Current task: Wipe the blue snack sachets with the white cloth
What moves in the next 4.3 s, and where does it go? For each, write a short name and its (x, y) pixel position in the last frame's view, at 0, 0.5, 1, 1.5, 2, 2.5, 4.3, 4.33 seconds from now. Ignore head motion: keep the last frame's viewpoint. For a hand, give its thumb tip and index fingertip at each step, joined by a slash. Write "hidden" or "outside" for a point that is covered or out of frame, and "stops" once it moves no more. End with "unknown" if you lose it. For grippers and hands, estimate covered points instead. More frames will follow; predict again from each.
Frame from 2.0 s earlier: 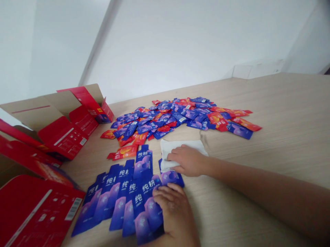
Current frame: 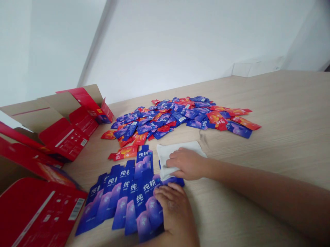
white cloth: (179, 155) (178, 154) (180, 152) (178, 152) (181, 148) (183, 146) (228, 141) (228, 141)
blue snack sachet: (171, 178) (171, 178) (170, 174) (171, 178) (171, 174) (170, 172) (156, 167) (155, 166)
left hand: (173, 194)/(167, 186) (176, 187)/(172, 183) (174, 184)/(171, 174) (199, 228)/(183, 176) (195, 225)/(185, 180) (190, 217)/(182, 181) (161, 186)/(167, 176) (163, 187)/(167, 177)
right hand: (173, 176)/(171, 169) (171, 175)/(170, 169) (169, 161)/(171, 159) (170, 169)/(167, 164) (173, 166)/(168, 160) (175, 163)/(170, 157) (183, 159)/(176, 157) (183, 157)/(175, 155)

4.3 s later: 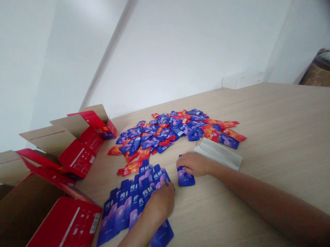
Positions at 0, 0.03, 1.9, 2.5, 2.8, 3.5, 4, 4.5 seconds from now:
white cloth: (219, 154) (219, 154) (199, 163) (199, 164) (199, 166) (196, 164) (194, 167) (188, 168)
blue snack sachet: (185, 172) (185, 173) (185, 175) (185, 175) (184, 174) (182, 175) (181, 178) (180, 181)
left hand: (167, 196)/(171, 187) (169, 197)/(172, 188) (174, 196)/(172, 191) (204, 221)/(189, 178) (204, 228)/(191, 182) (206, 229)/(190, 184) (203, 222)/(190, 184) (201, 211)/(188, 185)
right hand: (184, 171)/(178, 170) (184, 169)/(177, 167) (182, 168)/(182, 162) (182, 166)/(182, 162) (183, 173)/(183, 168) (182, 171)/(180, 166) (180, 176)/(179, 170) (178, 183)/(175, 175)

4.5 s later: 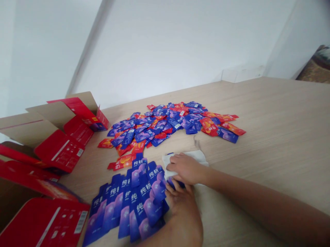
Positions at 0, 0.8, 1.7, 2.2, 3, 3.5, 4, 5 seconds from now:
white cloth: (186, 163) (188, 160) (188, 158) (187, 159) (185, 160) (185, 159) (185, 159) (186, 156)
blue snack sachet: (175, 176) (175, 175) (174, 173) (174, 173) (172, 173) (172, 172) stops
left hand: (196, 206)/(184, 179) (184, 200)/(184, 185) (183, 195)/(182, 183) (183, 199)/(182, 183) (181, 194)/(180, 182) stops
right hand: (173, 178)/(171, 170) (173, 170)/(171, 163) (174, 168)/(173, 162) (173, 171)/(171, 164) (171, 171)/(169, 165) (171, 171)/(169, 164) (172, 170)/(170, 164) (173, 168)/(171, 162)

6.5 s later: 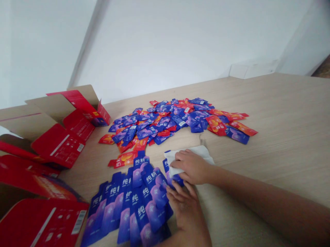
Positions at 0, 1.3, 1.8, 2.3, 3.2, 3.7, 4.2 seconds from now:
white cloth: (189, 161) (186, 156) (186, 156) (186, 156) (188, 154) stops
right hand: (179, 175)/(174, 168) (174, 174)/(169, 165) (175, 170)/(170, 162) (176, 174)/(170, 167) (176, 170)/(173, 163) (177, 168)/(173, 162) (177, 167)/(174, 160)

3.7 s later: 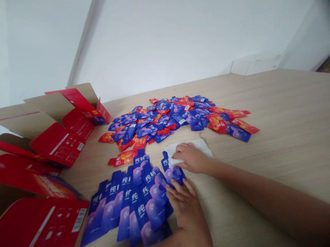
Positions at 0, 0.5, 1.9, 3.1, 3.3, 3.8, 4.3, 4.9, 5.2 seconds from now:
white cloth: (188, 152) (190, 151) (184, 161) (185, 157) (192, 150) (190, 154) (186, 158) (186, 155) (186, 155)
right hand: (177, 167)/(173, 161) (178, 166)/(174, 159) (176, 179)/(172, 172) (177, 173)/(171, 166) (179, 161)/(176, 155) (176, 168)/(174, 160) (176, 175)/(172, 167) (176, 172)/(172, 165) (176, 170)/(171, 162)

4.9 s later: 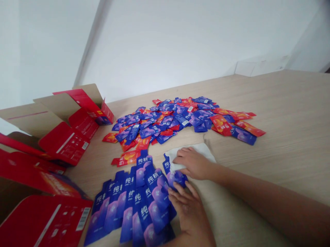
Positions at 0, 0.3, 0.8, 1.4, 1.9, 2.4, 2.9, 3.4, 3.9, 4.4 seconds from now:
right hand: (179, 173)/(175, 166) (179, 172)/(174, 163) (181, 172)/(174, 163) (181, 172)/(175, 163) (181, 164)/(177, 158) (180, 168)/(176, 160) (180, 172)/(174, 164) (179, 173)/(174, 166) (180, 177)/(173, 170) (180, 178)/(172, 169)

